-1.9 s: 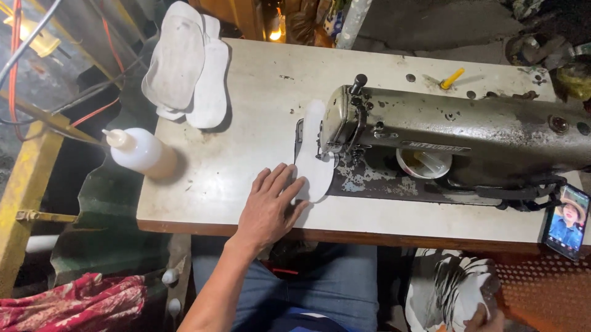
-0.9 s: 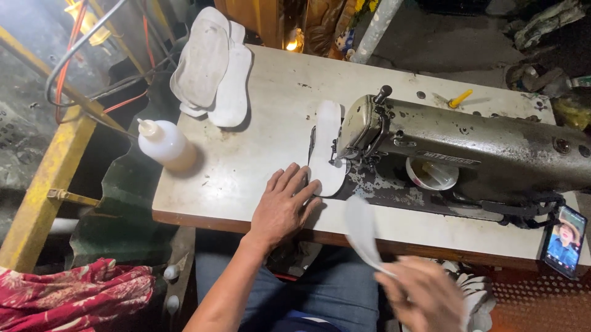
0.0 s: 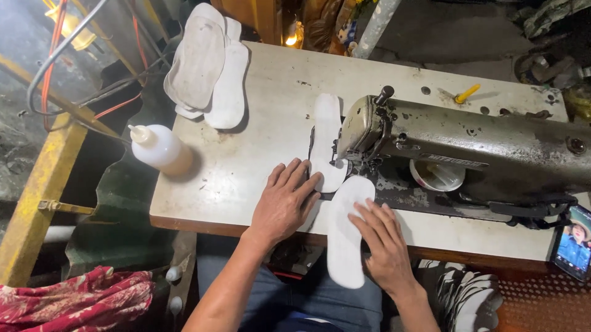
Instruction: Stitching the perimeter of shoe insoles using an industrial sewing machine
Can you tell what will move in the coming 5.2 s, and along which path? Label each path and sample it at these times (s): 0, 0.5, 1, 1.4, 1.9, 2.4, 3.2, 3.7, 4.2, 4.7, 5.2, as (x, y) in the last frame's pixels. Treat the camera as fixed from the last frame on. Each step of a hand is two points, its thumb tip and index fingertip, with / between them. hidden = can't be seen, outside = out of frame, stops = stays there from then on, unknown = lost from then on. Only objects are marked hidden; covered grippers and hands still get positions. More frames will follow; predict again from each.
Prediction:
white fabric insole: (326, 144) (328, 140) (330, 138) (328, 137) (327, 134) (326, 131) (323, 127) (323, 123) (322, 120) (320, 114) (296, 105)
white fabric insole: (346, 232) (357, 243) (345, 240) (349, 239) (345, 239) (342, 233) (339, 225) (336, 216) (330, 212) (328, 218) (327, 210)
left hand: (316, 194)/(319, 177) (320, 188)/(317, 172) (313, 185)/(324, 174) (312, 192)/(324, 182) (313, 195)/(328, 181) (310, 190)/(328, 179) (309, 186)/(327, 175) (308, 185)/(326, 174) (309, 184)/(325, 175) (318, 167)/(326, 152) (316, 153)/(299, 139)
right hand: (378, 241)/(351, 215) (352, 246)/(350, 220) (343, 234)/(336, 216) (344, 228)/(336, 220) (340, 229)/(335, 219) (340, 224)/(333, 212) (336, 223)/(331, 204) (340, 213)/(330, 197) (340, 207)/(328, 193) (347, 202)/(331, 189) (349, 203)/(335, 197)

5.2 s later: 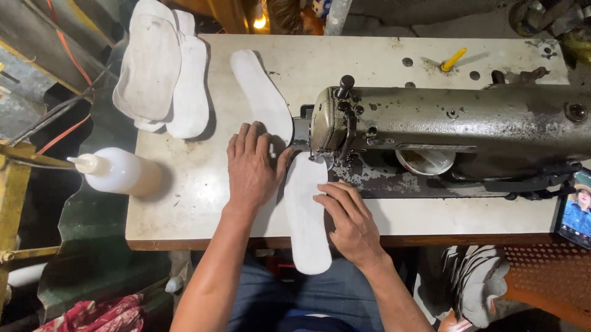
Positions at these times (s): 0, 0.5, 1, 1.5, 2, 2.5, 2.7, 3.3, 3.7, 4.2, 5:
white fabric insole: (264, 100) (269, 96) (161, 51) (162, 85) stops
white fabric insole: (307, 213) (307, 207) (310, 204) (310, 200) (307, 198) (309, 195) (310, 193) (312, 188) (311, 185) (313, 181) (312, 176)
left hand: (291, 150)/(271, 137) (264, 143)/(271, 131) (140, 96)/(147, 87) (299, 203)/(300, 183) (311, 212)/(304, 183) (311, 214)/(304, 184) (313, 216)/(305, 185) (320, 228)/(309, 185) (322, 232)/(311, 185) unknown
right hand: (329, 202)/(314, 198) (321, 210)/(316, 198) (327, 209)/(321, 199) (327, 205)/(322, 201) (324, 199)/(323, 190) stops

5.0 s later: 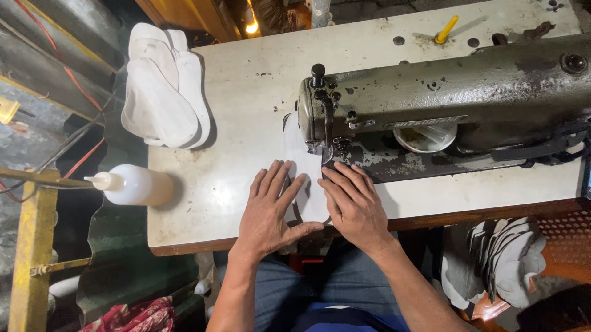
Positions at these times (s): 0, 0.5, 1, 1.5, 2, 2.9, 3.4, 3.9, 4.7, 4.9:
white fabric insole: (307, 169) (307, 163) (306, 159) (306, 154) (305, 149) (307, 148) (308, 148) (313, 158) (327, 166) (311, 163)
left hand: (325, 228)/(306, 176) (325, 224)/(304, 174) (323, 218)/(304, 173) (322, 211)/(303, 170) (322, 206)/(304, 165) (320, 197)/(306, 155) (312, 182)/(303, 152) (304, 173)/(301, 150) unknown
right hand: (326, 189)/(319, 181) (333, 186)/(324, 174) (334, 187)/(323, 175) (333, 186)/(323, 174) (332, 186)/(323, 173) (336, 184)/(328, 172) (335, 185)/(328, 173) (334, 189)/(327, 175) (336, 194)/(333, 171) (336, 189)/(331, 170)

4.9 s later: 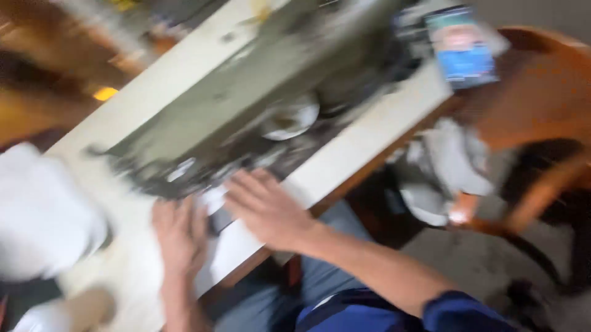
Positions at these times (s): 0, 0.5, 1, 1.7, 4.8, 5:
white fabric insole: (212, 198) (203, 197) (199, 197) (149, 211) (218, 230) (217, 225)
left hand: (203, 209)/(194, 196) (204, 208)/(197, 186) (204, 209)/(194, 187) (208, 218)/(195, 202) (252, 260)/(230, 244) (251, 264)/(228, 244)
right hand: (241, 213)/(224, 200) (229, 220)/(217, 200) (228, 220)/(216, 200) (233, 221)/(217, 200) (246, 216)/(226, 194) (239, 213)/(224, 197)

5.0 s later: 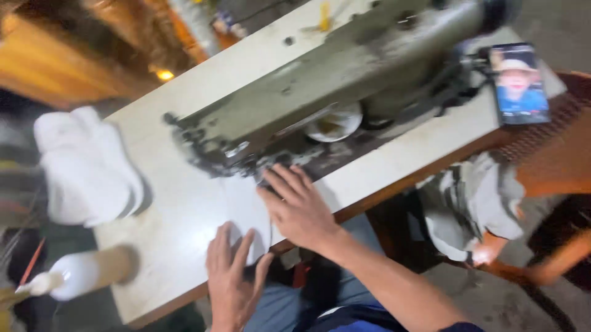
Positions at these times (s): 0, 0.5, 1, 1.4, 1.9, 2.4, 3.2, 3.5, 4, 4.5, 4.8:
white fabric insole: (246, 212) (244, 208) (246, 206) (244, 202) (245, 197) (245, 193) (245, 190) (245, 188) (242, 184) (230, 183) (236, 183)
left hand: (270, 257)/(253, 233) (268, 251)/(251, 228) (268, 239)/(252, 223) (262, 233)/(247, 215) (245, 222)/(236, 203) (250, 221)/(236, 198) (250, 218)/(234, 192) (250, 216)/(233, 188) (249, 214)/(230, 184) (246, 205)/(232, 180) (240, 208)/(229, 184)

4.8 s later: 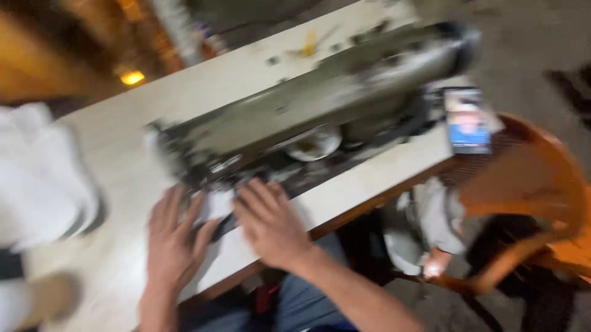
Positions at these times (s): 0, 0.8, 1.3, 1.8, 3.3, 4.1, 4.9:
white fabric insole: (211, 196) (186, 185) (177, 205) (183, 228) (231, 230) (223, 218) (217, 207)
left hand: (214, 223)/(203, 197) (212, 223)/(196, 196) (221, 230)/(200, 205) (229, 231)/(205, 214) (266, 277)/(242, 250) (256, 266)/(234, 234) (250, 254)/(224, 220)
right hand: (239, 224)/(232, 199) (246, 222)/(236, 202) (244, 227)/(233, 200) (241, 224)/(235, 204) (254, 219)/(241, 207) stops

